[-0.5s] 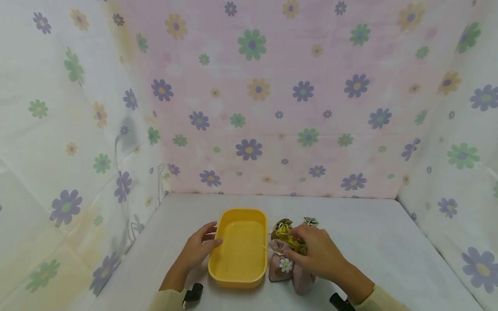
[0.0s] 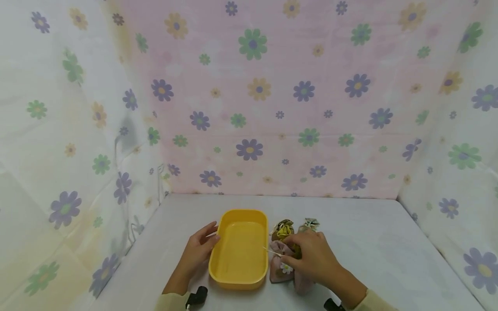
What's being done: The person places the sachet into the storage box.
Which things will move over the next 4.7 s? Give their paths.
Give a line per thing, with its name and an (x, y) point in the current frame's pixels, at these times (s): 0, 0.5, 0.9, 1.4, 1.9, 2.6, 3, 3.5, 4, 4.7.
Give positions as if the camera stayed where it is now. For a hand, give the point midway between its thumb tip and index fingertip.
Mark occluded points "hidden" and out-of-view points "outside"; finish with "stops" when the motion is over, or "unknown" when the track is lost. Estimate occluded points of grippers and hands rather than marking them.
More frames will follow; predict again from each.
pink sachet with white daisy: (280, 263) (280, 264) (281, 264) (279, 263) (279, 258) (280, 249) (275, 242) (265, 233) (254, 230) (242, 228)
right hand: (276, 251) (275, 253) (275, 250) (274, 250) (274, 246) (275, 234) (272, 227) (260, 219) (248, 216) (235, 214)

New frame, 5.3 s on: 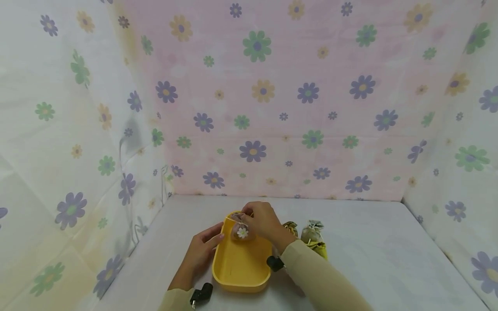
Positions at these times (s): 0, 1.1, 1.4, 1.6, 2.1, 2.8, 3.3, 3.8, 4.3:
right hand: (235, 217) (238, 215) (245, 215) (253, 214) (268, 221) (283, 232) (293, 238) (295, 246) (291, 255)

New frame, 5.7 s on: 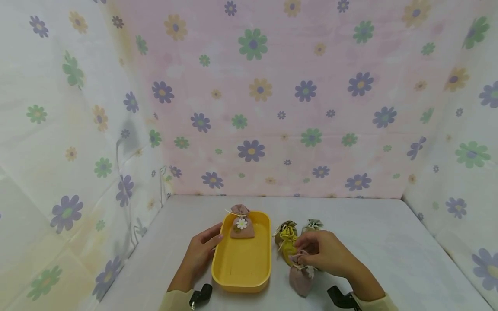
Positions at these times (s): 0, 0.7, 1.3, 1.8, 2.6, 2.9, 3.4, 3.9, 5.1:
pink drawstring sachet: (301, 276) (296, 276) (293, 272) (291, 266) (286, 249) (282, 243) (273, 237) (265, 231) (255, 227)
right hand: (290, 253) (285, 257) (287, 254) (287, 247) (283, 231) (278, 223) (268, 217) (258, 213) (251, 207)

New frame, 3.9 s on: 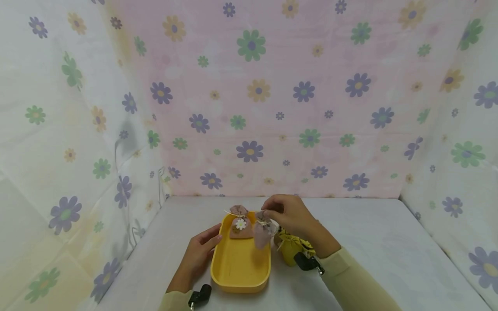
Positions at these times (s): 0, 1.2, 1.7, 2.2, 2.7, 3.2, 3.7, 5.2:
pink drawstring sachet: (264, 231) (254, 227) (257, 229) stops
right hand: (257, 213) (250, 208) (251, 209) (252, 212) (255, 211) (263, 211) (274, 218) (279, 237)

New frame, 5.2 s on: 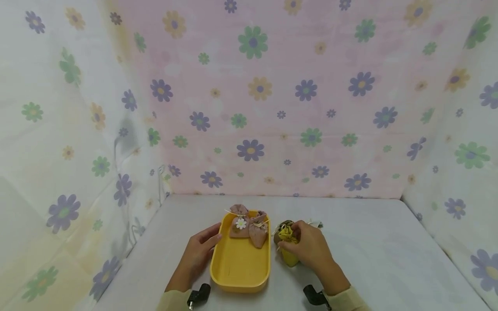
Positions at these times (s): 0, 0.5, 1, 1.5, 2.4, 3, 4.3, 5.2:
yellow drawstring sachet: (289, 248) (291, 248) (291, 249) (289, 248) (286, 242) (283, 236) (253, 235) (240, 240)
right hand: (280, 237) (281, 236) (282, 235) (283, 235) (280, 228) (275, 223) (244, 222) (232, 228)

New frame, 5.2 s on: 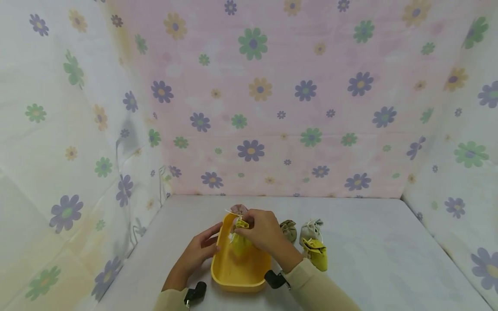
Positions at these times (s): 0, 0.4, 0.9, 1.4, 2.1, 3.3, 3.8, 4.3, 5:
right hand: (233, 227) (232, 228) (232, 229) (232, 228) (241, 227) (293, 234) (308, 237) (311, 245) (311, 248)

